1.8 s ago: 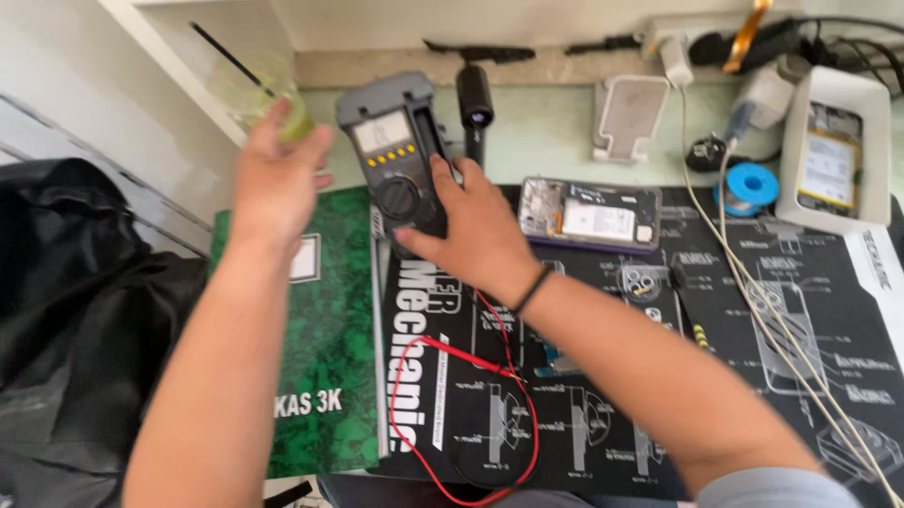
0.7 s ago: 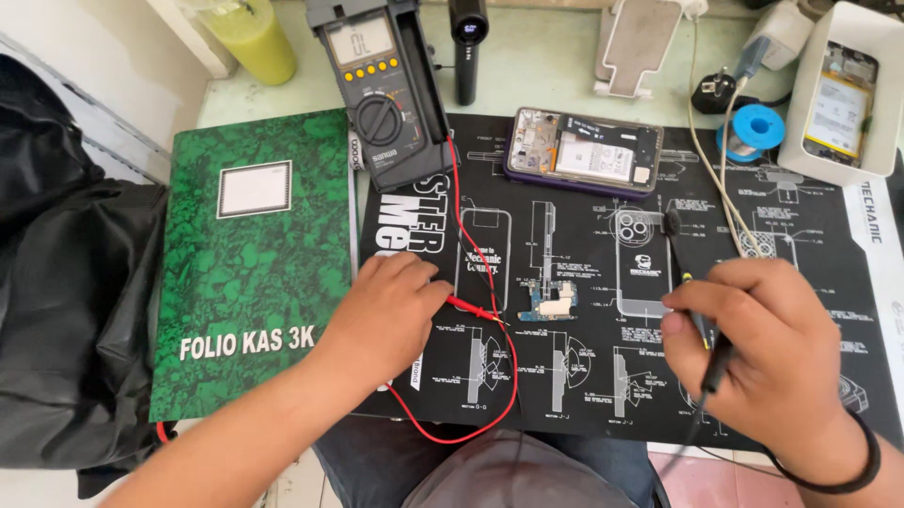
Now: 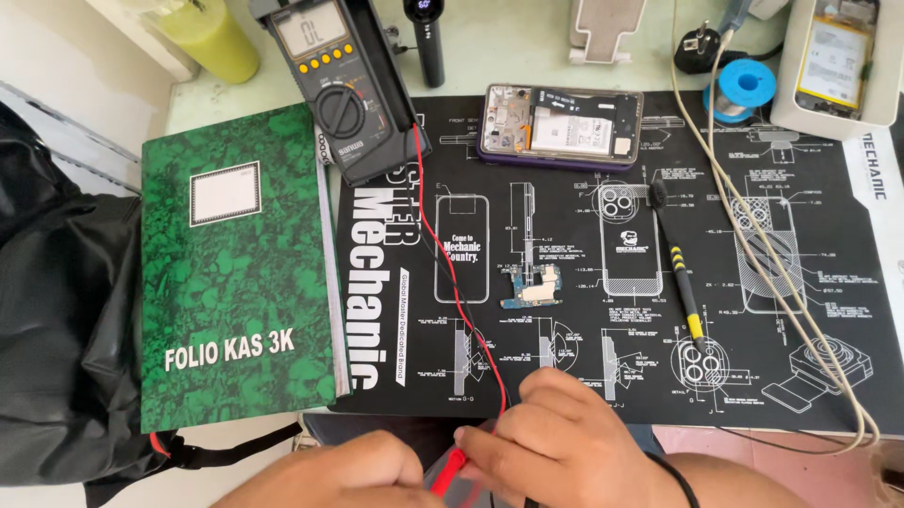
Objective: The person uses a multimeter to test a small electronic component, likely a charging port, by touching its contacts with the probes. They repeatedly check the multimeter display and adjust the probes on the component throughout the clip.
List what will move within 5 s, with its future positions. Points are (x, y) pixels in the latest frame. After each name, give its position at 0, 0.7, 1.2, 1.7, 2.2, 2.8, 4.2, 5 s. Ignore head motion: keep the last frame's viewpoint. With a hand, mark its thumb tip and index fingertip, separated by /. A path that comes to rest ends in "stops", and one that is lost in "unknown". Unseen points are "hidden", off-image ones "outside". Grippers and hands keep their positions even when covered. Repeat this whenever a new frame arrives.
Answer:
red multimeter probe: (446, 476) (423, 415) (464, 317) (481, 327) (487, 338) (491, 332) (485, 332) (492, 326)
black multimeter probe: (531, 501) (660, 469) (700, 373) (650, 395) (626, 404) (621, 395) (637, 403) (625, 380)
left hand: outside (459, 418)/(469, 395) (514, 328)/(491, 312) (528, 330)/(510, 322) (535, 339)/(514, 330) (537, 329)/(516, 325) (532, 333)/(511, 327) (533, 323)/(515, 322)
right hand: (468, 477)/(465, 440) (605, 451)/(569, 385) (641, 329)/(646, 315) (589, 362)/(599, 348) (573, 369)/(589, 351) (575, 365)/(590, 348) (585, 358)/(599, 346) (581, 353)/(595, 343)

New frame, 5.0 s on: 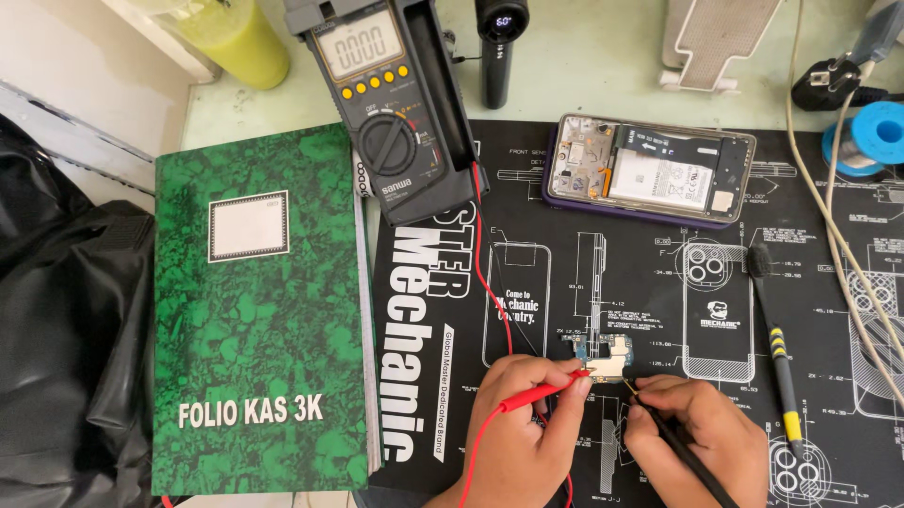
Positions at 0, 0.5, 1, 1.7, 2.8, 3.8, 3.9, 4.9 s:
red multimeter probe: (541, 391) (539, 405) (540, 413) (539, 413) (535, 402) (535, 412) (535, 411) (535, 398)
black multimeter probe: (681, 449) (701, 490) (698, 500) (690, 492) (690, 480) (688, 490) (686, 488) (683, 477)
left hand: (585, 384)/(564, 381) (588, 396)/(568, 390) (591, 401)/(570, 392) (588, 403)/(567, 395) (585, 393)/(563, 388) (588, 403)/(567, 394) (586, 401)/(564, 393) (582, 391)/(563, 385)
right hand: (630, 410)/(647, 400) (635, 426)/(657, 418) (631, 431)/(653, 420) (627, 429)/(649, 418) (626, 419)/(649, 408) (622, 425)/(644, 416) (621, 425)/(643, 414) (622, 419)/(644, 406)

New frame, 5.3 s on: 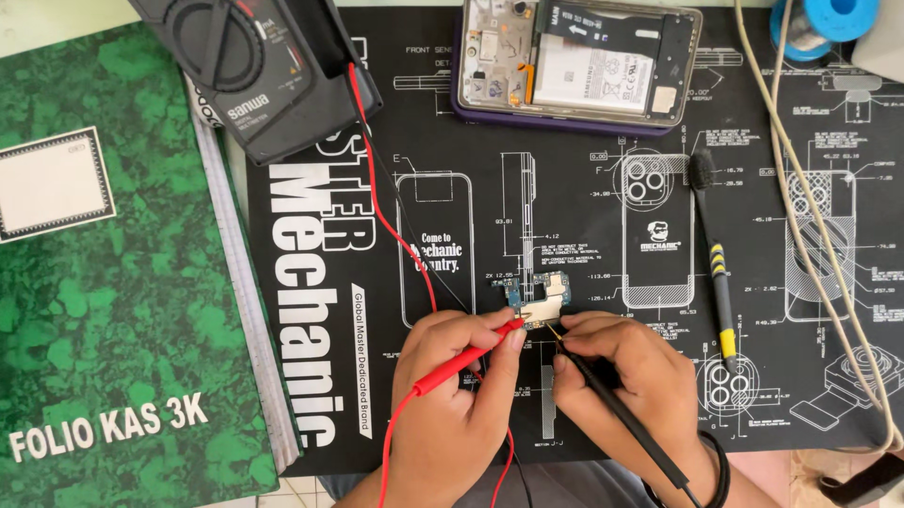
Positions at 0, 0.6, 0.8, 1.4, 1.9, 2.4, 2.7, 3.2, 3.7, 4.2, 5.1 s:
red multimeter probe: (463, 360) (468, 356) (473, 339) (471, 337) (462, 355) (452, 359) (421, 358) (463, 344) (470, 335) (470, 329) (458, 350)
black multimeter probe: (621, 412) (620, 407) (603, 371) (599, 370) (623, 409) (609, 409) (592, 408) (612, 394) (603, 371) (593, 354) (619, 402)
left hand: (519, 339)/(494, 336) (517, 336)/(492, 334) (517, 324)/(495, 325) (516, 322)/(495, 321) (515, 337)/(492, 333) (506, 339)/(481, 336) (486, 330)/(457, 327) (509, 327)/(486, 326) (511, 321)/(491, 320) (513, 313)/(493, 315) (510, 333)/(484, 327)
right hand: (558, 356)/(580, 341) (560, 357)/(580, 343) (555, 341)/(574, 327) (553, 341)/(570, 325) (558, 352)/(580, 341) (551, 355)/(570, 340) (540, 361)/(561, 345) (555, 350)/(573, 333) (555, 341)/(572, 324) (554, 331)/(567, 318) (556, 349)/(575, 335)

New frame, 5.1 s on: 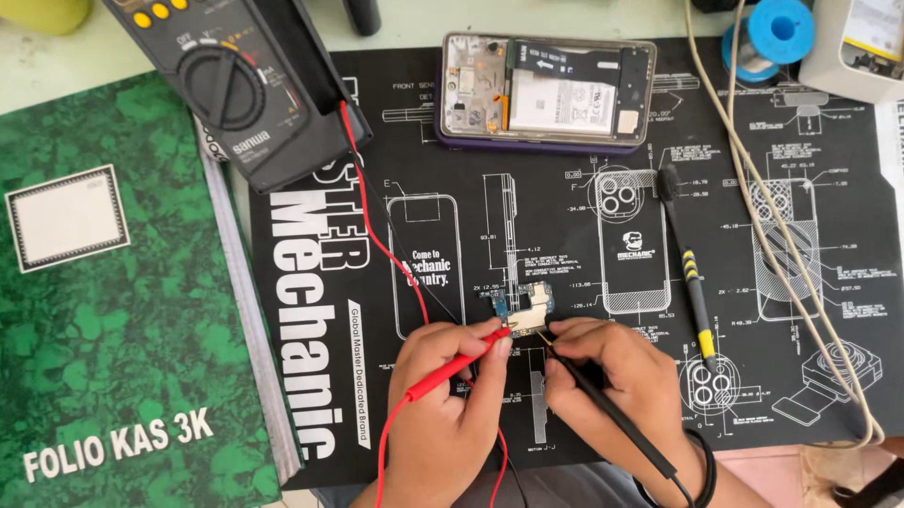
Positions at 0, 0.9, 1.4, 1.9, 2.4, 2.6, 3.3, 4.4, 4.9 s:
red multimeter probe: (455, 365) (463, 373) (465, 360) (463, 354) (468, 340) (478, 333) (475, 337) (464, 359) (469, 346)
black multimeter probe: (613, 411) (619, 417) (601, 389) (587, 375) (575, 345) (579, 330) (594, 347) (617, 400) (589, 360)
left hand: (505, 347)/(479, 343) (510, 354)/(486, 352) (507, 342)/(487, 340) (505, 336)/(484, 335) (505, 323)/(485, 331) (512, 322)/(494, 327) (510, 325)/(491, 324) (508, 341)/(488, 340) (508, 327)/(488, 332)
right hand: (550, 362)/(567, 348) (555, 368)/(574, 353) (551, 359)/(568, 344) (548, 354)/(562, 340) (552, 330)/(563, 330) (557, 312)/(574, 314) (562, 328)/(574, 320) (556, 356)/(573, 341) (554, 341)/(569, 331)

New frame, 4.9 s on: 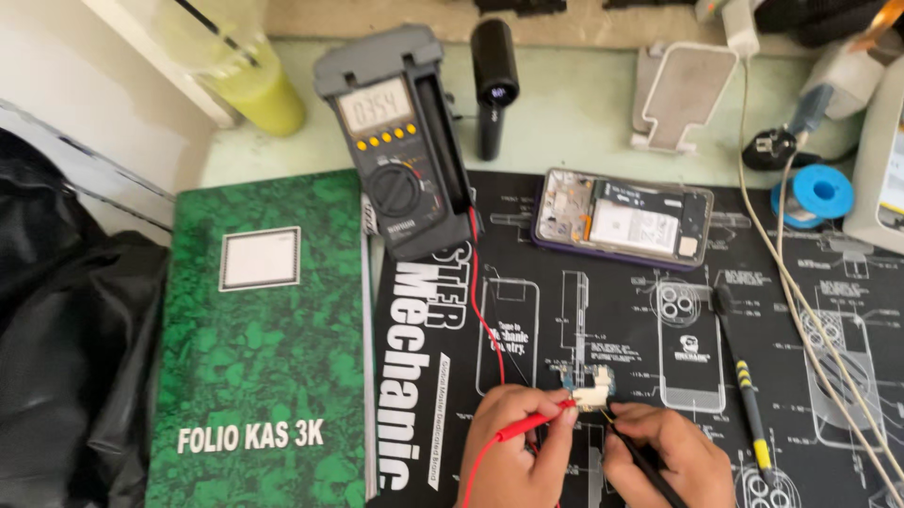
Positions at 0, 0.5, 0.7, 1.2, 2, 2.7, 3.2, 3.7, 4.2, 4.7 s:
black multimeter probe: (644, 464) (633, 436) (635, 438) (678, 503) outside (641, 447) (638, 439) (679, 500) (681, 507) (660, 472)
right hand: (609, 437)/(625, 429) (613, 417)/(624, 417) (613, 419)/(623, 419) (619, 446)/(636, 439) (617, 451)/(634, 440) (613, 419)/(625, 418) (611, 417)/(624, 416) (621, 446)/(637, 436) (619, 444)/(637, 436) (616, 438)/(628, 430)

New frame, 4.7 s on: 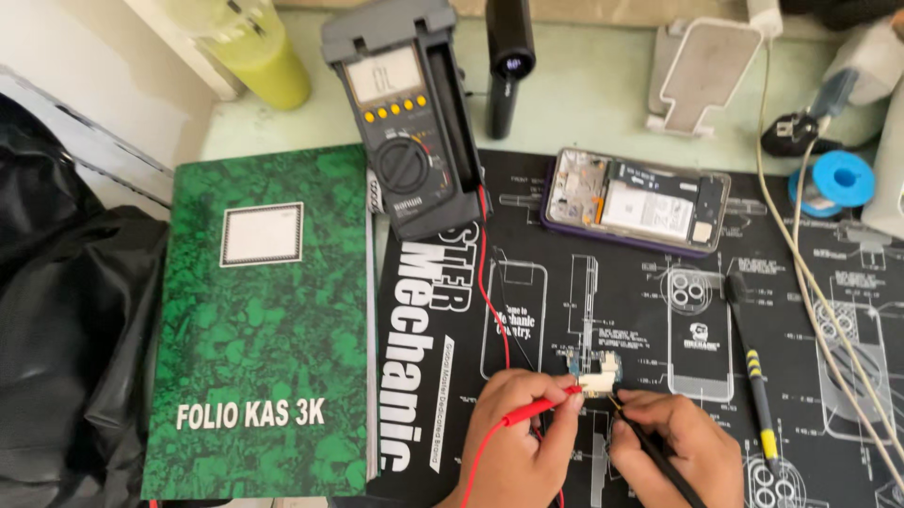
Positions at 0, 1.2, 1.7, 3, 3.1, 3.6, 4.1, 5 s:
black multimeter probe: (661, 460) (638, 424) (694, 486) (678, 483) (678, 477) (641, 415) (642, 416) (678, 486)
right hand: (617, 426)/(630, 419) (614, 402)/(624, 400) (632, 427)/(651, 419) (623, 432)/(637, 419) (619, 429)/(633, 418) (621, 392)/(628, 399) (618, 396)/(629, 397) (617, 426)/(635, 418)

